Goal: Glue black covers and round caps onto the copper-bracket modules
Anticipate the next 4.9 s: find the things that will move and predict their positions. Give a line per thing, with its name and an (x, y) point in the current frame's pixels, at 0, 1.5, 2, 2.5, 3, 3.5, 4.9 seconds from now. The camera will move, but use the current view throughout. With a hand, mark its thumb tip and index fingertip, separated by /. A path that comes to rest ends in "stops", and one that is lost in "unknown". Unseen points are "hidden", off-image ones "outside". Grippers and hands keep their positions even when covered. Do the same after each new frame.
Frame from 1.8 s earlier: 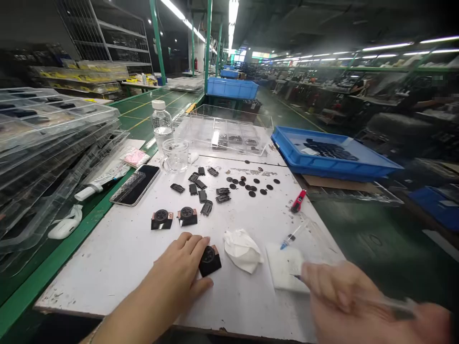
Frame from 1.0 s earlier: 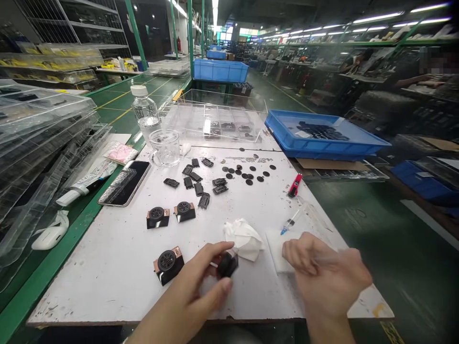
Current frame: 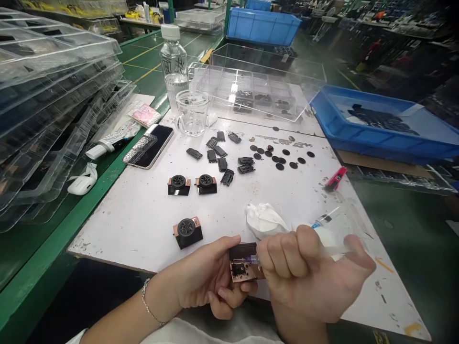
copper-bracket module with black wheel: (245, 263) (247, 264) (247, 264) (247, 265) (246, 268) (243, 273) (225, 240)
large syringe with purple tip: (305, 255) (352, 316) (393, 327) (444, 341) (433, 276) (384, 260) (384, 260)
black rectangular cover: (246, 169) (246, 169) (246, 169) (246, 169) (246, 169) (246, 169) (244, 226)
left hand: (240, 236)/(248, 280) (241, 237)/(267, 260) (240, 237)/(269, 258) (240, 238)/(268, 259) (239, 240)/(268, 261) (238, 240)/(268, 267) (217, 214)/(240, 246)
right hand: (363, 233)/(318, 264) outside/(369, 333) (301, 339)/outside (350, 278)/(342, 241) outside/(425, 263) (295, 236)/(293, 207) (246, 220)/(253, 209)

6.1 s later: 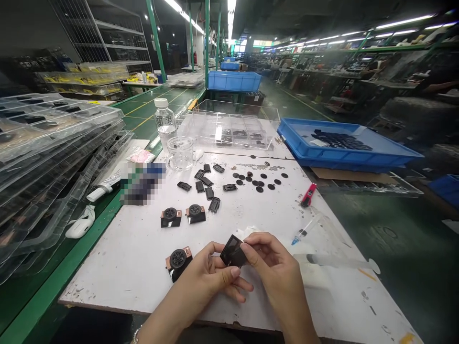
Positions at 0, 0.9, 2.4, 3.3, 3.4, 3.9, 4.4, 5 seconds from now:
copper-bracket module with black wheel: (235, 252) (229, 257) (228, 256) (229, 256) (229, 256) (209, 249) (208, 264) (210, 271)
black rectangular cover: (237, 256) (232, 262) (230, 261) (231, 261) (231, 260) (211, 253) (209, 268) (210, 275)
crumpled white wipe: (247, 232) (247, 232) (247, 232) (247, 232) (247, 232) (247, 242) (227, 251) (236, 254)
left hand: (241, 263)/(234, 256) (232, 275)/(225, 255) (231, 272)/(225, 255) (235, 267)/(235, 258) (235, 266)/(235, 260) (216, 255)/(214, 252) (211, 272)/(213, 264) (209, 280)/(212, 275)
right hand: (243, 243)/(248, 243) (239, 244)/(242, 247) (237, 252)/(238, 252) (236, 253)/(242, 260) (236, 254)/(241, 261) (247, 246)/(251, 228) (240, 255)/(226, 249) (251, 263)/(237, 250)

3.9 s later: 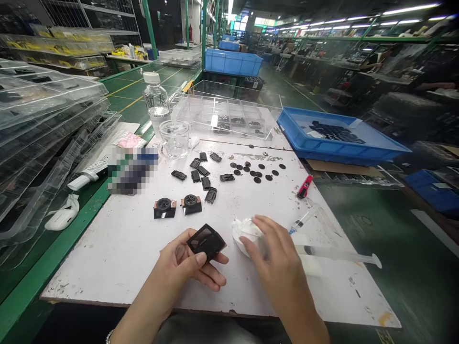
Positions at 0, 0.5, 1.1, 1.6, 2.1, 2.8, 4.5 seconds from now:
copper-bracket module with black wheel: (207, 243) (206, 259) (208, 266) (210, 269) (207, 275) (213, 293) (205, 289)
black rectangular cover: (210, 247) (209, 264) (211, 273) (212, 276) (210, 283) (217, 303) (208, 299)
crumpled white wipe: (247, 235) (231, 248) (241, 252) (240, 258) (262, 281) (242, 289) (262, 292)
left hand: (214, 249)/(212, 245) (210, 267)/(211, 257) (209, 277)/(211, 270) (208, 280)/(212, 270) (206, 281)/(213, 269) (215, 302)/(219, 285) (210, 292)/(219, 276)
right hand: (246, 238)/(251, 220) (241, 249)/(227, 245) (252, 257)/(240, 246) (250, 267)/(235, 256) (273, 280)/(267, 273) (262, 290)/(247, 288) (271, 292)/(265, 281)

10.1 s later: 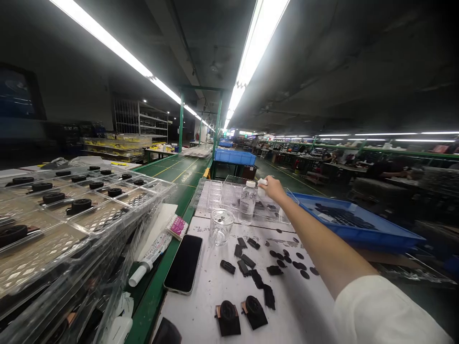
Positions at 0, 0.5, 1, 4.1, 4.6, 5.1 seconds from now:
crumpled white wipe: (263, 183) (255, 333) outside hidden outside outside
right hand: (258, 180)/(261, 178) outside/(248, 332) outside unknown

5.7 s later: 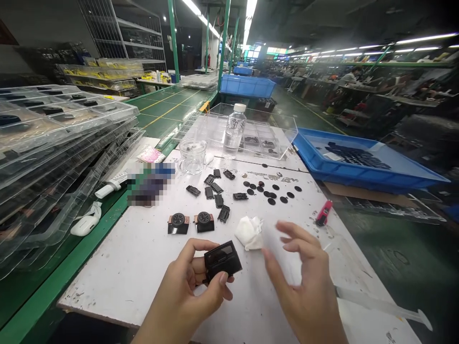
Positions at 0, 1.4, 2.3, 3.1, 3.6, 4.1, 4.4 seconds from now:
copper-bracket module with black wheel: (222, 262) (261, 317) (248, 317) stops
large syringe with purple tip: (373, 305) (373, 305) (322, 323) outside outside outside outside
left hand: (229, 266)/(217, 253) (253, 322)/(259, 320) (252, 332)/(250, 311) (250, 330)/(249, 310) (245, 328)/(249, 313) (244, 332)/(248, 312) (239, 333)/(245, 315)
right hand: (269, 252)/(281, 246) outside (362, 298)/(333, 336) outside outside (290, 260)/(289, 236) (248, 205)/(245, 191)

